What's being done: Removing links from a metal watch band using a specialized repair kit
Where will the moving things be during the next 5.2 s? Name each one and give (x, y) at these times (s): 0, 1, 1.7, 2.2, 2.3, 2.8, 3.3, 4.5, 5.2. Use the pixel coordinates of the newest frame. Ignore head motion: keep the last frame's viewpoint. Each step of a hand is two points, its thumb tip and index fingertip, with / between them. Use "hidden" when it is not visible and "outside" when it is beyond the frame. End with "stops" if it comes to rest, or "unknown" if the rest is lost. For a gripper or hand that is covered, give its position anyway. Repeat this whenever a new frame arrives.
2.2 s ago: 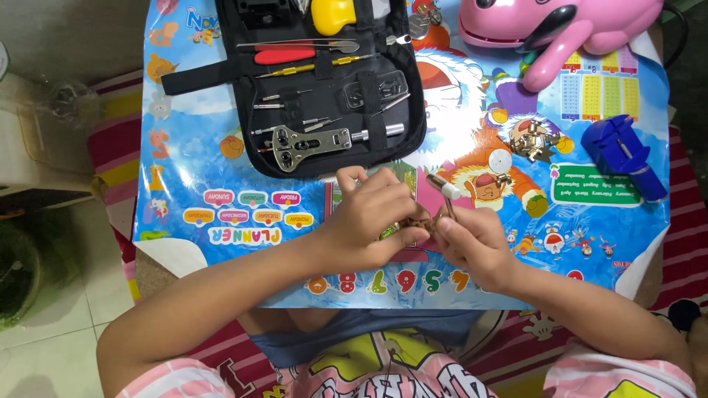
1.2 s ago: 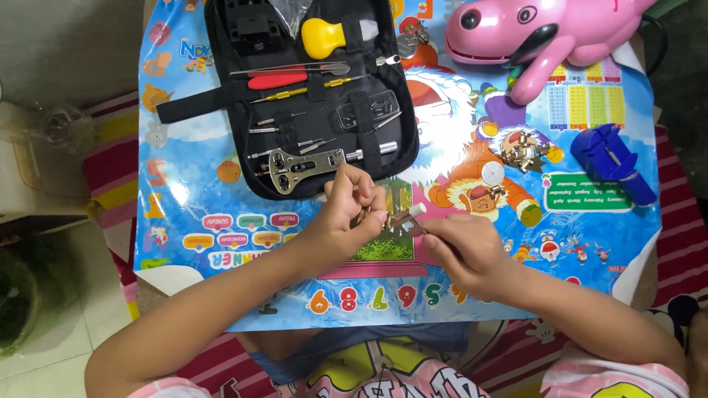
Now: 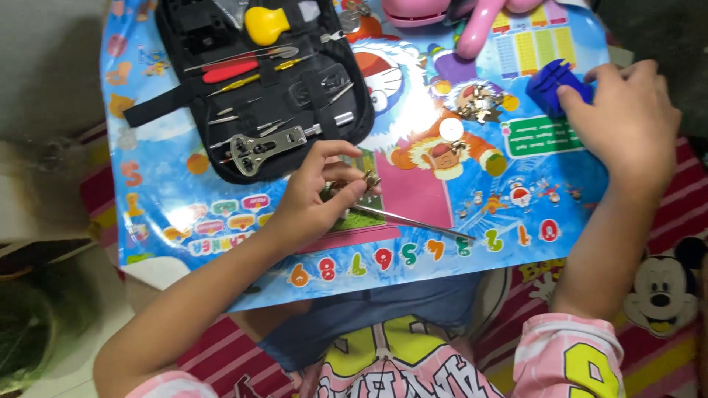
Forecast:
gold metal wristwatch: (354, 185) (353, 200) hidden hidden hidden hidden hidden hidden hidden
blue link pin remover tool: (562, 92) (408, 190) (407, 198) (402, 190) (400, 190) (396, 192) (407, 192) (367, 188) (348, 170)
left hand: (361, 189)/(357, 153) (371, 197)/(373, 184) (369, 212)/(379, 190) (369, 201)/(381, 188) (367, 205)/(382, 191) (371, 209)/(378, 187) (371, 214)/(368, 213) (351, 196)/(351, 153) (324, 148)/(339, 159)
right hand: (568, 89)/(606, 77) (408, 189)/(426, 170) (444, 200)/(442, 201) (427, 208)/(443, 199) (423, 208)/(438, 197) (422, 212)/(444, 228) (424, 223)/(446, 208) (406, 215)/(395, 213) (369, 212)/(382, 173)

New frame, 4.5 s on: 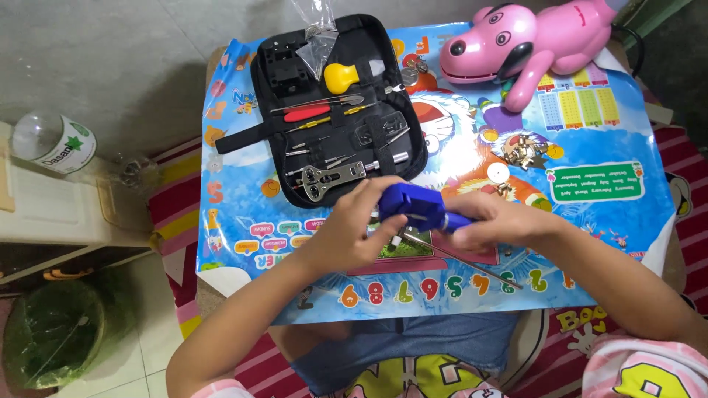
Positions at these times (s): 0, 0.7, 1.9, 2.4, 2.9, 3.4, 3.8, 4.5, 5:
blue link pin remover tool: (423, 210) (406, 195) (408, 194) (398, 192) (395, 186) (397, 185) (400, 183) (383, 172) (375, 165)
left hand: (404, 219)/(406, 182) (384, 176)/(393, 187) (377, 176)/(385, 182) (368, 168)/(375, 175) (364, 161)/(373, 169) (364, 161)/(377, 170) (369, 160)/(378, 171) (344, 151)/(362, 160) (336, 153)/(355, 155)
right hand: (452, 239)/(439, 239) (415, 237)/(430, 201) (453, 206)/(458, 199) (443, 216)/(437, 196) (444, 213)/(436, 191) (440, 212)/(461, 177) (441, 211)/(452, 189) (465, 197)/(476, 183) (496, 196)/(517, 176)

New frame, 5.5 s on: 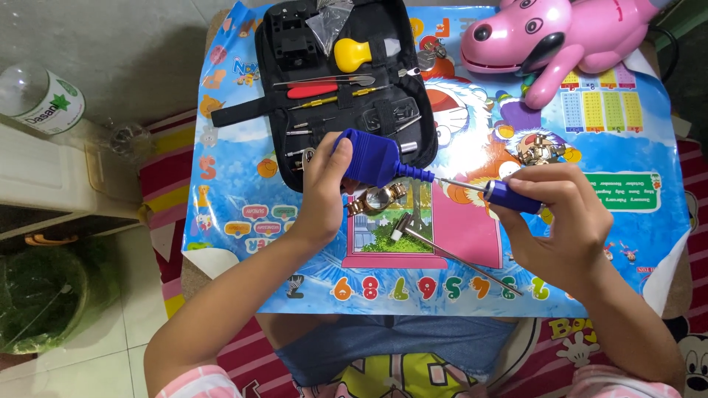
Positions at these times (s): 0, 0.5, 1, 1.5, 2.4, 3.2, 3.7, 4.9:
blue link pin remover tool: (384, 164) (384, 160) (386, 161) (395, 172) (413, 184) (412, 187) (415, 192) (440, 195)
left hand: (344, 144)/(363, 150) (340, 141)/(362, 149) (342, 142)/(363, 149) (354, 147)/(373, 157) (383, 170)/(388, 165) (383, 170)/(388, 164) (389, 179)/(391, 166) (418, 181)/(414, 154)
right hand: (492, 202)/(519, 186) (487, 206)/(514, 189) (493, 203)/(520, 186) (472, 197)/(483, 183) (470, 195)/(456, 195) (452, 211)/(463, 192) (457, 204)/(449, 195) (467, 224)/(463, 189)

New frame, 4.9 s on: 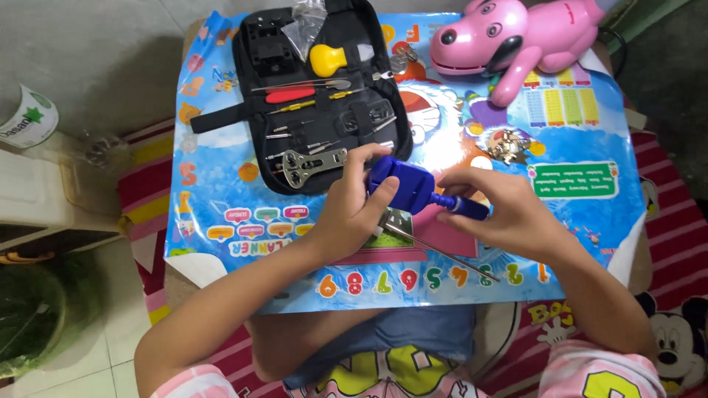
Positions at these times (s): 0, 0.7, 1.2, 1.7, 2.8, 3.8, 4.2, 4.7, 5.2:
gold metal wristwatch: hidden hidden hidden (376, 206) (400, 228) (411, 210) (450, 217) (460, 208) (461, 201)
small metal hammer: (438, 251) (438, 251) (438, 251) (438, 251) (438, 251) (434, 278) (461, 310) stops
blue link pin remover tool: (419, 191) (441, 200) (440, 203) (446, 207) (449, 199) (458, 210) (453, 216) (448, 221) (448, 221)
left hand: (396, 177)/(391, 153) (420, 186)/(420, 167) (400, 190)/(406, 177) (370, 226)/(375, 198) (406, 211)/(411, 208) (412, 203)/(426, 202) (438, 216)/(447, 211) (445, 199)/(459, 199) (453, 202)/(462, 188)
right hand: (445, 217)/(439, 184) (460, 230)/(463, 213) (465, 241)/(472, 154) (468, 193)/(490, 151) (442, 217)/(443, 190) (463, 293)/(473, 296) (467, 219)/(473, 204) (465, 203)/(461, 203) (466, 206)/(465, 209)

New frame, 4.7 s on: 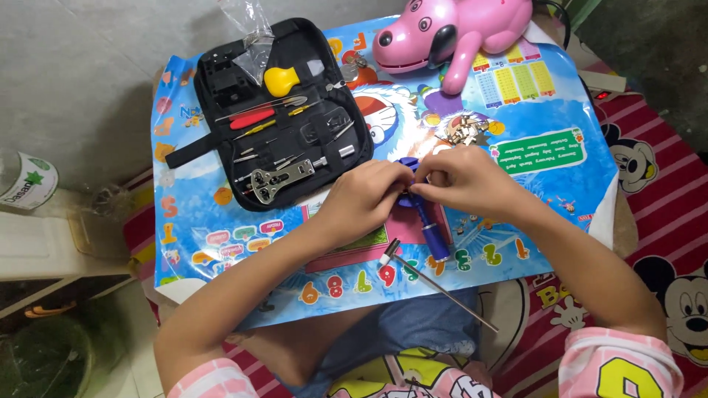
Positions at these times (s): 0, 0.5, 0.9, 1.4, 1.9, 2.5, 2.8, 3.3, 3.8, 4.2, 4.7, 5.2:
gold metal wristwatch: (407, 190) (409, 184) (412, 181) (410, 180) (404, 180) (408, 176) (408, 183) (408, 180) (407, 182) stops
left hand: (399, 185)/(411, 182) (409, 187)/(415, 172) (410, 179)/(401, 176) (403, 183)/(406, 176) (396, 187)/(402, 177) (400, 184)/(403, 180) (405, 185)/(402, 183) (403, 182)/(400, 182) (402, 181)/(400, 183) (400, 183)/(399, 182) (392, 185)/(392, 182) (392, 187)/(393, 184)
right hand: (423, 187)/(419, 187) (425, 189)/(424, 192) (433, 187)/(423, 186) (431, 182)/(422, 177) (427, 179)/(423, 180) (428, 178)/(426, 179) (426, 180)/(424, 183) (430, 233)/(451, 216) (428, 248)/(439, 224) (420, 251)/(457, 222) (425, 253)/(433, 228) (423, 265)/(441, 243)

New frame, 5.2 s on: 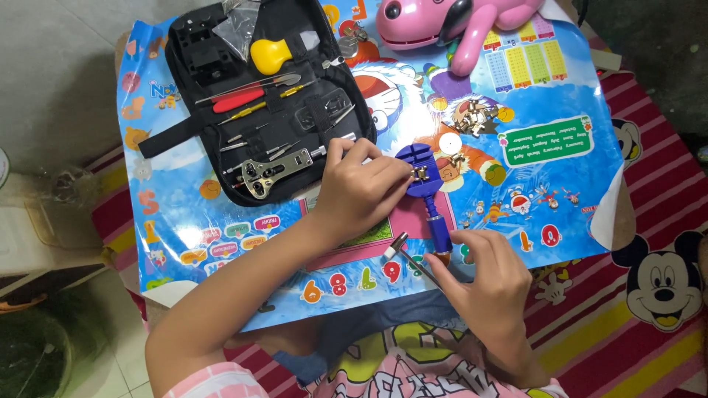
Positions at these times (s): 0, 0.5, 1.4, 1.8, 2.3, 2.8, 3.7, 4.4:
right hand: (434, 256)/(456, 235) (442, 251)/(460, 223) (444, 250)/(449, 232) (430, 247)/(461, 222) (437, 245)/(456, 230) (431, 244)/(444, 240) (430, 233)/(443, 259) (416, 236)/(438, 259)

